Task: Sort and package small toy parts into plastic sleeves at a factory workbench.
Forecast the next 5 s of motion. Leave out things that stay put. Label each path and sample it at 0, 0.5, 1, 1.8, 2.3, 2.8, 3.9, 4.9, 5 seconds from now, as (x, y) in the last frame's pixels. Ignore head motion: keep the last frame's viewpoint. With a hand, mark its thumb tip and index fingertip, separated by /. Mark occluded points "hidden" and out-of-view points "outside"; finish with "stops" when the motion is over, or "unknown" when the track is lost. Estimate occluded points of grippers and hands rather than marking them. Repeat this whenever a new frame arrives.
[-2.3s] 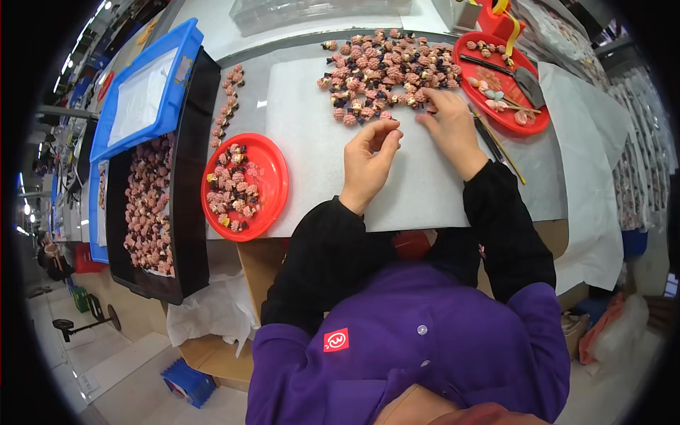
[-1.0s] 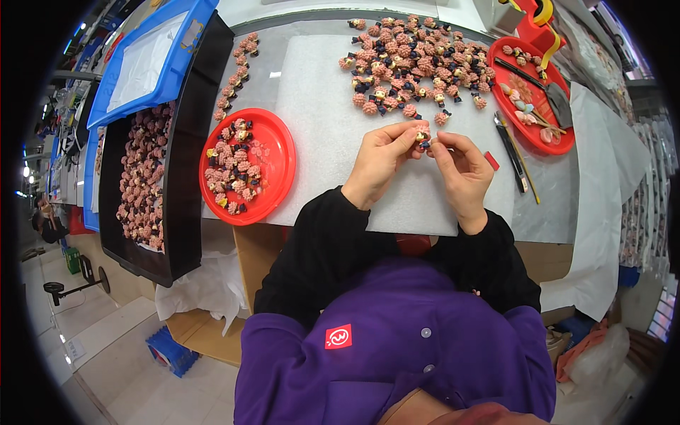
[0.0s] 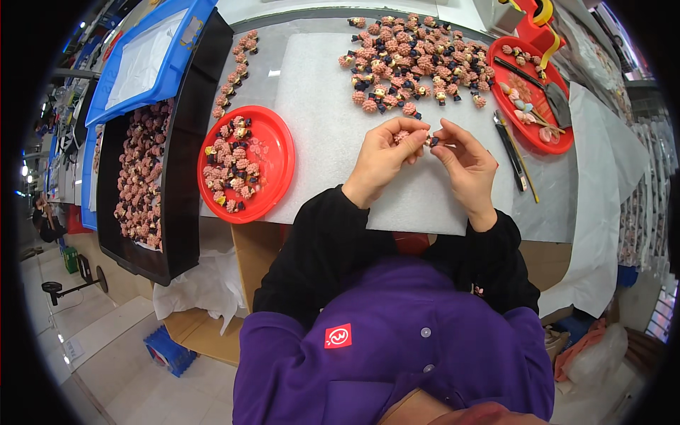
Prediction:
white wrapping paper sheet: (606, 199) (606, 199) (606, 199) (610, 213) (599, 210) (596, 194) stops
pink-haired figurine: (430, 139) (436, 147) (438, 152) (604, 252) (628, 231) (616, 155) (617, 169) (595, 129) (597, 130)
left hand: (423, 136)/(428, 130) (422, 140)/(427, 125) (421, 142)/(419, 121) (590, 193)/(597, 172) (585, 228)/(595, 201) (589, 205)/(595, 179) (591, 204)/(596, 175) (565, 154)/(576, 136) (575, 182)/(593, 168)
right hand: (435, 151)/(442, 118) (446, 148)/(442, 132) (428, 160)/(424, 134) (587, 257)/(593, 248) (612, 237)/(616, 225) (605, 156)/(607, 150) (608, 172)/(611, 166) (582, 134)/(583, 121) (583, 134)/(584, 121)

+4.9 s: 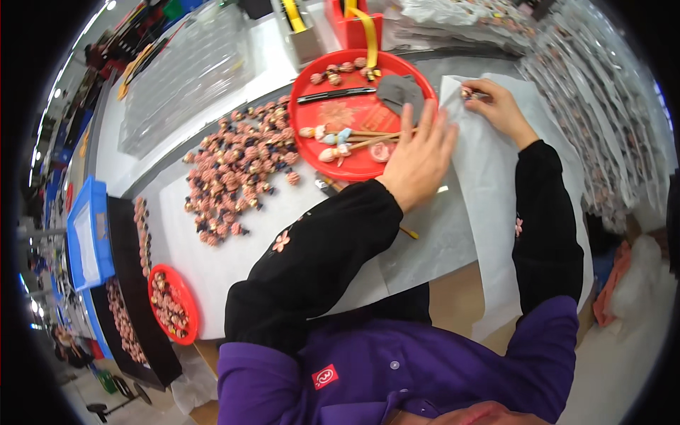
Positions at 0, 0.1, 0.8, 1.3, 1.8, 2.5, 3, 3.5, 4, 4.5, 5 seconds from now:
white wrapping paper sheet: (499, 186) (499, 186) (508, 187) (511, 178) (509, 170) (516, 177) (507, 178) (501, 186) (501, 204) stops
pink-haired figurine: (467, 93) (469, 94) (459, 97) (453, 96) (453, 96) (453, 96) (453, 96) (453, 96) (453, 96) hidden hidden
pink-haired figurine: hidden hidden hidden hidden hidden hidden hidden hidden hidden (296, 169) (245, 243)
left hand: (440, 153)/(446, 121) (471, 178)/(489, 145) (507, 191)/(497, 154) (493, 125)/(487, 109) (489, 119)/(477, 98) (504, 108)/(489, 99) (511, 106)/(498, 93) (513, 102)/(512, 86) (271, 242)/(275, 229) (254, 251)/(255, 237) (239, 250)/(238, 230)
right hand: (470, 103)/(465, 86) (470, 103)/(465, 86) (455, 99)/(450, 91) (533, 105)/(533, 97) (502, 78)/(506, 64) (529, 94)/(523, 82) (521, 87)/(515, 77) (511, 87)/(511, 89) (516, 58)/(515, 55) (297, 173)/(293, 153) (255, 250)/(249, 235)

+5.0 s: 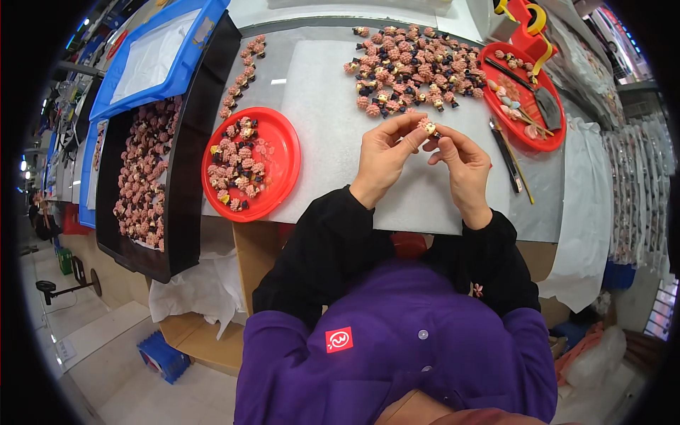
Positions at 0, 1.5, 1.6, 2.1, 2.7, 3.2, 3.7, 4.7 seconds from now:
pink-haired figurine: (429, 130) hidden hidden hidden hidden (408, 143) (424, 147) hidden
pink-haired figurine: hidden (425, 140) (425, 140) (424, 142) (423, 143) (427, 145) (437, 156) (578, 128)
left hand: (423, 132)/(424, 115) (414, 124)/(428, 133) (415, 125)/(428, 134) (413, 125)/(425, 141) (413, 127)/(426, 141) (422, 139)/(428, 130) (431, 153)/(432, 137) (433, 162)/(434, 134)
right hand: (441, 140)/(434, 125) (432, 154)/(438, 130) (434, 153)/(438, 131) (435, 154)/(441, 131) (430, 158)/(438, 131) (435, 155)/(444, 129) (441, 149)/(435, 138) (580, 137)/(580, 122)

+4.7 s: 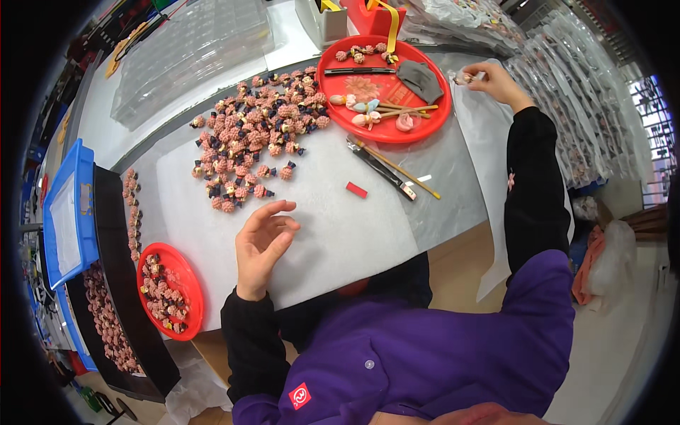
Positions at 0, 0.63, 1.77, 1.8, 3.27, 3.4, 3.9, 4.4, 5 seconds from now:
pink-haired figurine: (287, 171) (287, 171) (284, 207) (286, 208) (269, 212) (269, 214) (271, 209) (272, 220) hidden
pink-haired figurine: hidden hidden (277, 162) (277, 162) (275, 221) (275, 219) (284, 231) (409, 132) (488, 79)
left hand: (291, 235)/(283, 202) (290, 238)/(285, 205) (266, 211)/(272, 198) (267, 212)/(273, 197) (273, 213)/(278, 200) (276, 217)/(277, 201) (270, 216)/(275, 193) (285, 224)/(276, 196) (295, 239)/(292, 199)
right hand: (472, 86)/(465, 70) (475, 83)/(473, 78) (284, 224)/(277, 194) (286, 224)/(279, 195) (293, 218)/(287, 186) (295, 216)/(289, 183) (295, 215)/(289, 204) (293, 240)/(274, 220) (490, 83)/(486, 70)

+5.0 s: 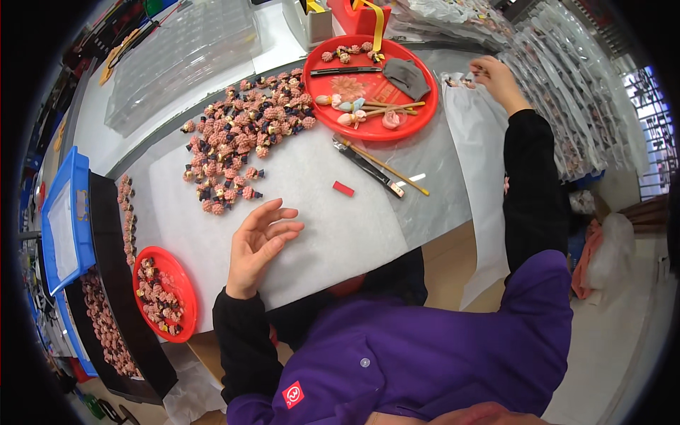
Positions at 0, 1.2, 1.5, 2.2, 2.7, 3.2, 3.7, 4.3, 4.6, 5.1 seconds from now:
pink-haired figurine: (251, 193) (251, 192) (250, 217) (258, 212) (254, 209) (251, 217) (247, 225) (259, 218) hidden hidden
pink-haired figurine: (253, 173) (253, 173) (253, 173) (253, 173) (253, 173) (264, 205) (270, 210) (280, 219) (376, 141) (480, 73)
left hand: (283, 240)/(279, 200) (223, 211)/(232, 205) (247, 211)/(256, 201) (252, 214)/(254, 194) (247, 209)/(246, 194) (244, 206)/(258, 208) (263, 218)/(261, 204) (269, 217)/(259, 192) (269, 225)/(255, 198) (268, 233)/(263, 205)
right hand: (478, 78)/(473, 65) (266, 199)/(260, 185) (264, 220)/(253, 211) (275, 216)/(269, 195) (263, 192)/(258, 172) (275, 216)/(263, 198) (281, 211)/(269, 184) (276, 208)/(267, 203) (276, 234)/(258, 220) (480, 75)/(474, 59)

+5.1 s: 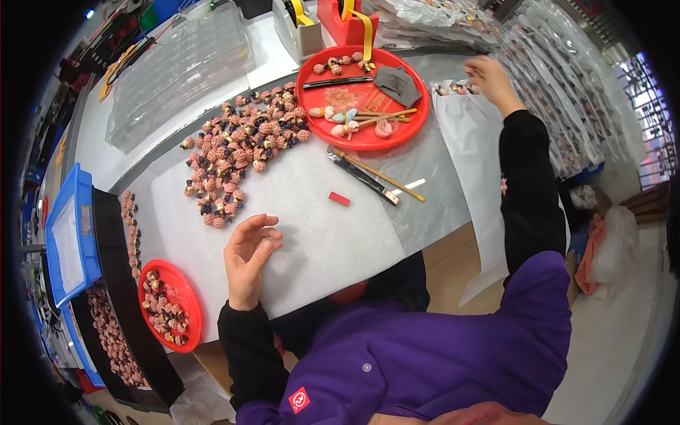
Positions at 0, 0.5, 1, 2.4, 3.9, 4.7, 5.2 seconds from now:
pink-haired figurine: hidden hidden (216, 219) hidden (239, 232) (249, 235) hidden
pink-haired figurine: hidden hidden hidden hidden (251, 207) (262, 222) (265, 226)
left hand: (269, 243)/(263, 216) (268, 246)/(263, 219) (239, 230)/(215, 215) (264, 225)/(261, 208) (242, 214)/(251, 212) (264, 230)/(260, 207) (249, 221)/(261, 216)
right hand: (473, 78)/(466, 63) (480, 86)/(481, 84) (389, 75)/(386, 73) (277, 223)/(269, 211) (261, 213)/(257, 201) (279, 225)/(268, 202) (277, 229)/(269, 215)

